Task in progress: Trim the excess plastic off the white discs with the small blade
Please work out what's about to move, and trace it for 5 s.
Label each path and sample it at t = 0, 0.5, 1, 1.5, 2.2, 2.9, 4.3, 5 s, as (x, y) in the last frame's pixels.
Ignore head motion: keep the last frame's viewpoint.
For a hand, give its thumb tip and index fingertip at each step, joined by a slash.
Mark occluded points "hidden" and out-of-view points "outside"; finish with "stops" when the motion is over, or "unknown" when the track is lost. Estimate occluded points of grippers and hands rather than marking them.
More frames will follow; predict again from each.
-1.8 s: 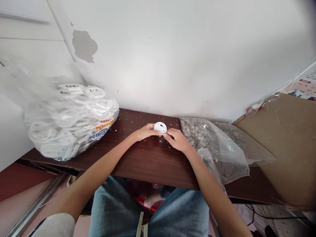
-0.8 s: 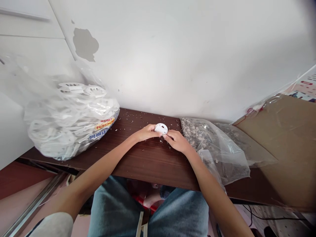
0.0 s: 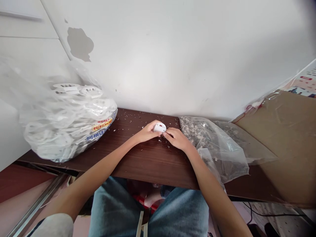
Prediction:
left hand: (163, 135)/(163, 127) (163, 134)/(164, 127) (163, 135)/(164, 127) (163, 134)/(164, 127) (162, 133)/(164, 127) (161, 129)/(160, 122) (140, 121)/(146, 115) (140, 121)/(144, 115)
right hand: (163, 133)/(165, 139) (164, 134)/(165, 138) (164, 133)/(165, 137) (163, 132)/(166, 137) (163, 132)/(165, 136) (165, 132)/(166, 133) (145, 141)/(143, 135) (159, 131)/(157, 127)

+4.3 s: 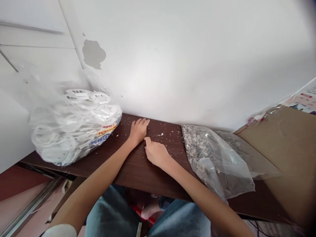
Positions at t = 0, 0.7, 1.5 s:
right hand: (148, 148)/(146, 141) (162, 139)/(160, 134) (181, 139)/(178, 137)

